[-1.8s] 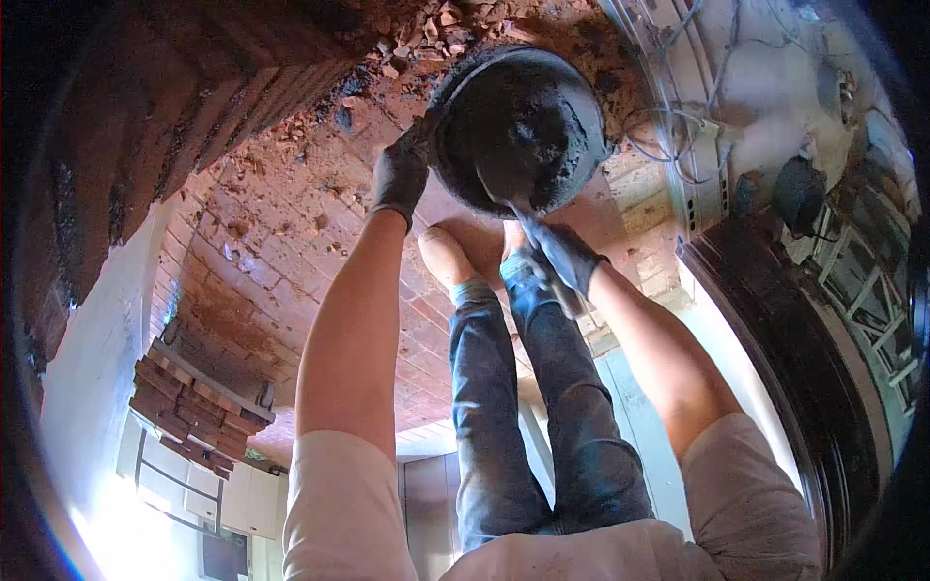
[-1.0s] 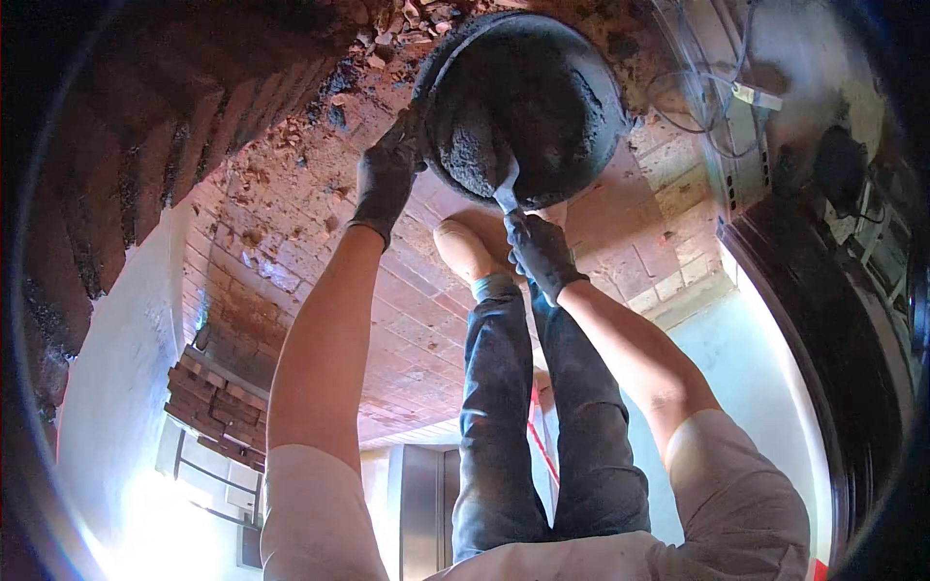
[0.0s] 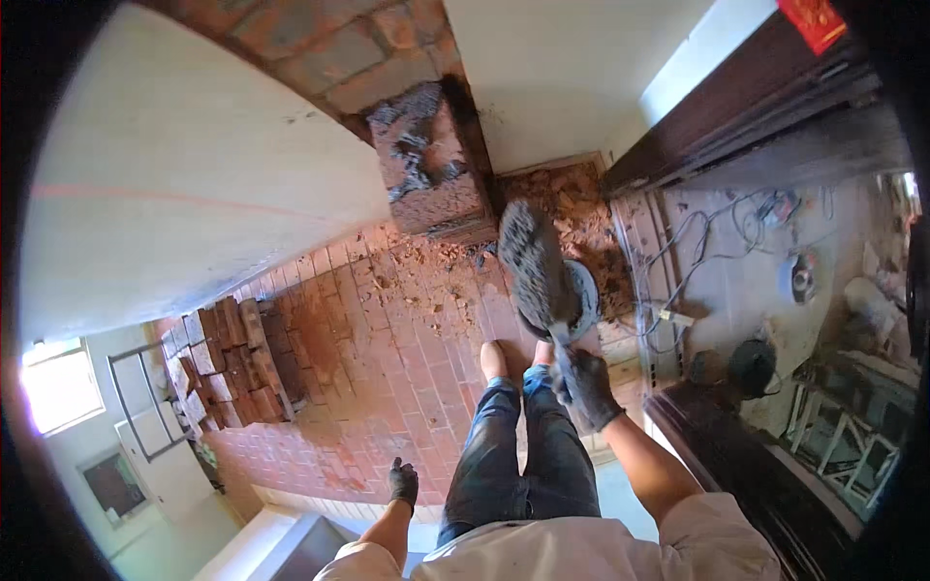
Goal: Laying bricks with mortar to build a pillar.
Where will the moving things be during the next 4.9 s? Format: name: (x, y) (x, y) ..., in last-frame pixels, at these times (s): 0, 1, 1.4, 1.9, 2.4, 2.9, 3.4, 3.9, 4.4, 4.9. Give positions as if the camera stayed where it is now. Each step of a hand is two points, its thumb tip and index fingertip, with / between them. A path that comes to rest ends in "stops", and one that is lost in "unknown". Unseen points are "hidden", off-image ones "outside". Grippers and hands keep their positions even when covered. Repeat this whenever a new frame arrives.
steel brick trowel: (538, 276) (569, 299) (570, 312) (586, 301) (571, 336) (555, 319) (584, 307) (471, 192) (451, 171) (416, 85)
left hand: (405, 461)/(404, 456) (491, 331)/(486, 322) (526, 289)/(530, 285) (538, 290)/(540, 284) (548, 282)/(545, 283) (500, 295)/(494, 289) (393, 462)/(391, 458) (401, 463)/(394, 457) (373, 450)/(375, 450) (389, 469)/(391, 466)
right hand: (561, 350)/(558, 366) (572, 310)/(566, 326) (573, 329)/(568, 346) (587, 327)/(583, 343) (588, 352)/(593, 360) (558, 363)/(559, 360) (599, 346)/(596, 365) (480, 293)/(479, 285) (550, 179)/(548, 175) (514, 67)/(511, 61)

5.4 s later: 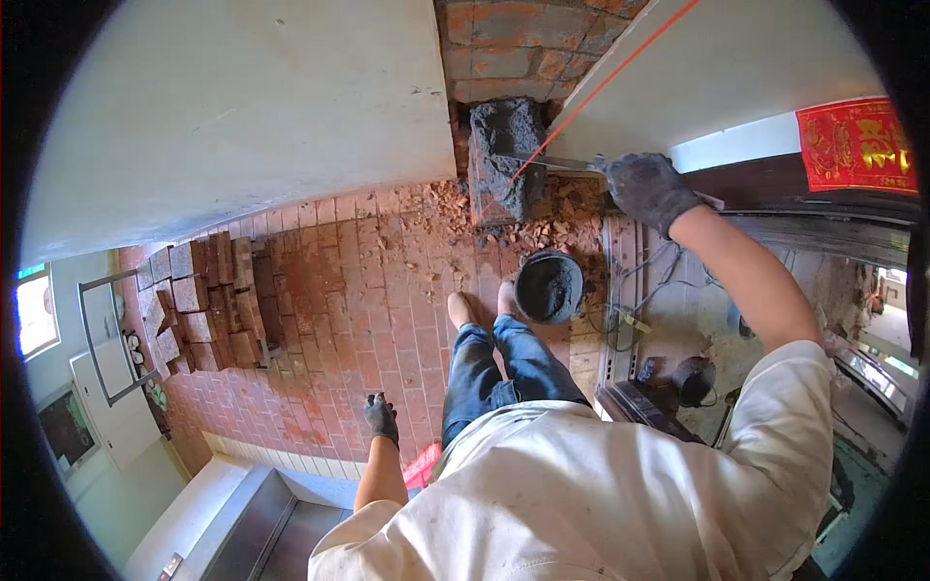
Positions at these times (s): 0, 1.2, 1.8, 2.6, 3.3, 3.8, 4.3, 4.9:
steel brick trowel: (535, 161) (551, 208) (560, 206) (563, 217) (574, 205) (552, 137) (599, 265) (492, 166)
left hand: (380, 394)/(379, 391) (503, 227)/(510, 216) (462, 192)/(511, 177) (365, 366)/(392, 371) (347, 409)/(364, 417) (358, 433)/(376, 438) (359, 439)/(376, 444) (380, 439)/(397, 437)
right hand: (615, 180)/(608, 173) (622, 240)/(611, 223) (631, 233)/(621, 217) (627, 242)/(623, 241) (570, 248)/(563, 260) (545, 158)/(525, 161) (616, 315)/(613, 309) (558, 178)/(574, 186)

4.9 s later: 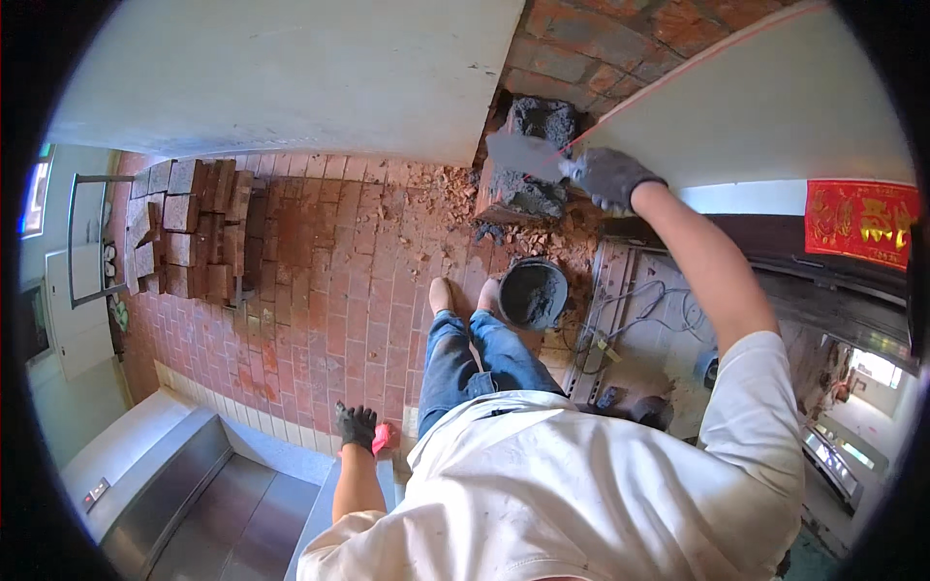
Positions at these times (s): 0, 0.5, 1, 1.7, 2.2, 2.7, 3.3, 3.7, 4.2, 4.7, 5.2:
steel brick trowel: (523, 154) (554, 104) (590, 117) (645, 220) (485, 303) (318, 236) (371, 289) (474, 385) (514, 370) (520, 314) (512, 304)
red clay brick: (180, 212) (180, 212) (180, 212) (180, 212) (180, 212) (178, 216) (178, 255) (277, 309) (494, 297) stops
left hand: (337, 402)/(353, 405) (345, 428)/(371, 413) (337, 404)/(350, 409) (346, 404)/(349, 401) (266, 310)/(264, 308) (194, 228)/(193, 227) (181, 284)/(192, 279) (248, 314)/(267, 300) (460, 314)/(464, 287) (479, 306)/(484, 287) (471, 302)/(475, 284)
right hand: (581, 180)/(593, 192) (620, 122)/(619, 122) (653, 141)/(650, 139) (637, 270)/(634, 264) (491, 324)/(489, 329) (311, 275)/(317, 272) (383, 345)/(380, 351) (469, 438)/(466, 441) (508, 396)/(494, 405) (519, 327)/(515, 335) (511, 325)/(507, 332)

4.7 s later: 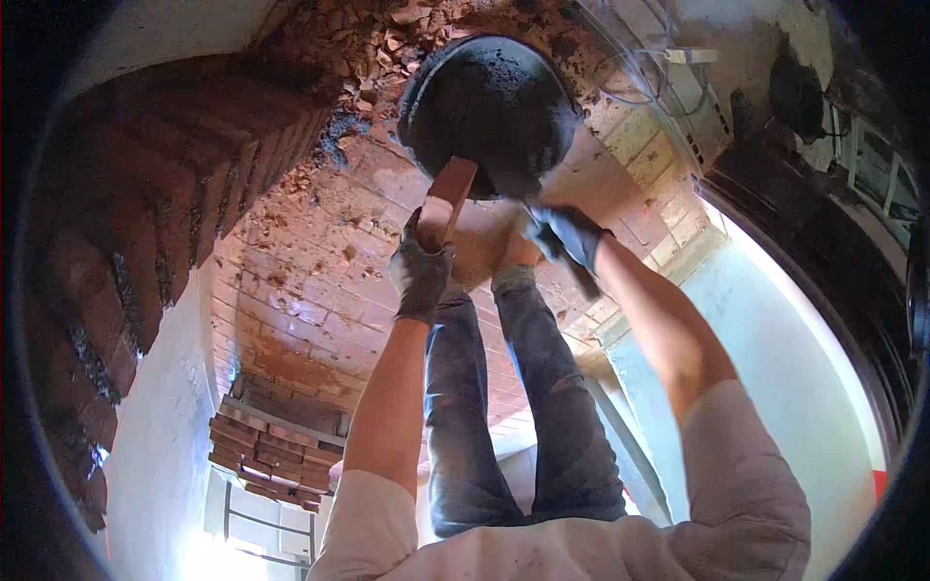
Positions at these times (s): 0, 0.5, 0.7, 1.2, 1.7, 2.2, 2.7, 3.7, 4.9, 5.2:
steel brick trowel: (511, 174) (489, 166) (472, 154) (568, 191) (850, 506) (875, 363) hidden hidden hidden hidden
red clay brick: (445, 202) (437, 205) (428, 223) (424, 311) hidden hidden hidden hidden hidden hidden
left hand: (448, 249)/(418, 215) (434, 255)/(408, 226) (421, 279)/(398, 246) (388, 348)/(364, 297) unknown
right hand: (537, 194)/(545, 216) (523, 198)/(533, 210) (502, 192)/(509, 217) (608, 288)/(613, 298) unknown

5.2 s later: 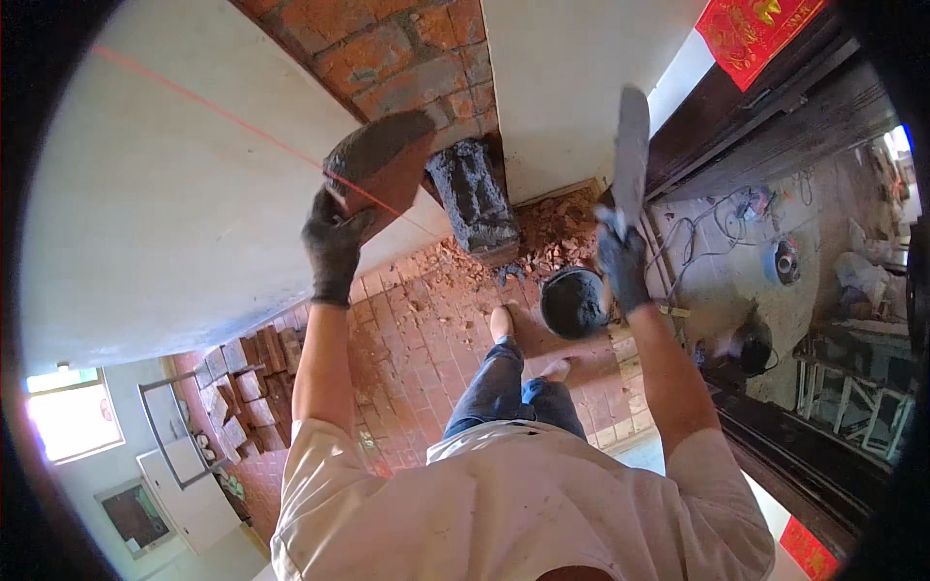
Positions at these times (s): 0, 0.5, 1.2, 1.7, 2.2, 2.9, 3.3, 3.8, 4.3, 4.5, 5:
steel brick trowel: (631, 153) (587, 144) (565, 168) (549, 157) (526, 157) (523, 157) (633, 267) (532, 270) (522, 263) (537, 327) (525, 253)
red clay brick: (381, 171) (481, 175) (475, 201) (474, 196) (475, 195) (469, 190) (475, 197) stops
left hand: (370, 210)/(343, 181) (457, 197)/(456, 170) (447, 201)/(458, 199) (455, 198)/(457, 197) (461, 181)/(460, 181) (447, 187)/(449, 182) (472, 174)/(474, 154) (494, 193)/(517, 174) stops
right hand: (604, 236)/(601, 223) (553, 202)/(546, 202) (533, 218)/(527, 229) (525, 211)/(521, 229) (518, 214)/(517, 220) (519, 217)/(520, 223) (602, 308)/(602, 309) (451, 311)/(454, 304) (443, 266)/(442, 268) (453, 285)/(446, 285) (436, 274)/(437, 272)

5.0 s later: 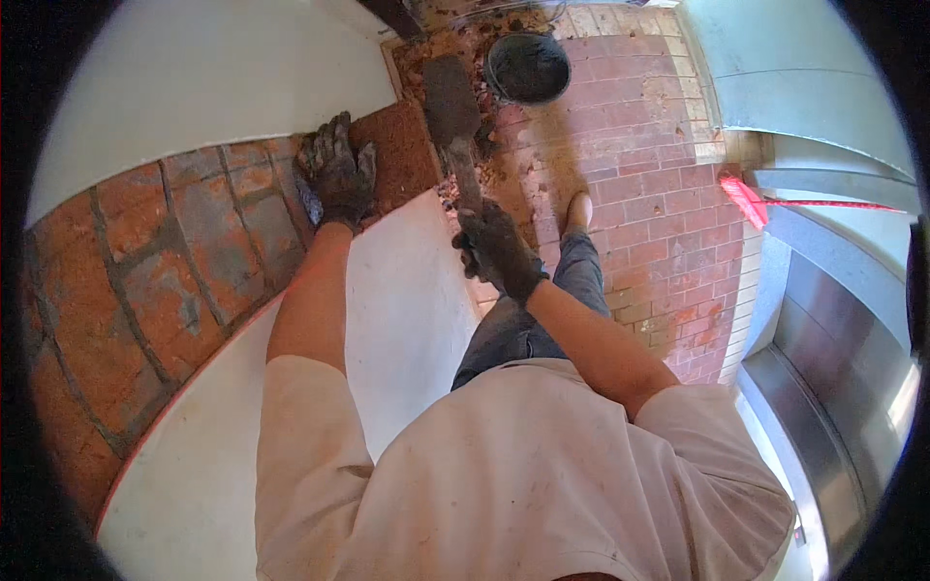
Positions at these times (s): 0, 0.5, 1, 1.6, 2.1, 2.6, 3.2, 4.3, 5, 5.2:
steel brick trowel: (450, 99) (447, 125) (461, 144) outside (320, 140) (323, 133) (443, 240) (358, 226) (533, 45) (384, 36)
left hand: (368, 146)/(346, 115) (365, 146)/(344, 115) (369, 145)/(345, 114) (392, 201)/(391, 193) (375, 177)/(382, 172) (378, 207)/(389, 198) (632, 337)/(637, 314) (613, 370)/(617, 351) (561, 272)/(573, 263) (428, 229)/(434, 225)
right hand: (470, 216)/(468, 215) (488, 242)/(486, 238) (486, 265)/(486, 275) (627, 92)/(620, 87) (492, 137)/(491, 132) (505, 71)/(489, 72) (551, 174)/(523, 168) (509, 175)/(478, 164) (631, 14)/(629, 15) (541, 3)/(546, 12)

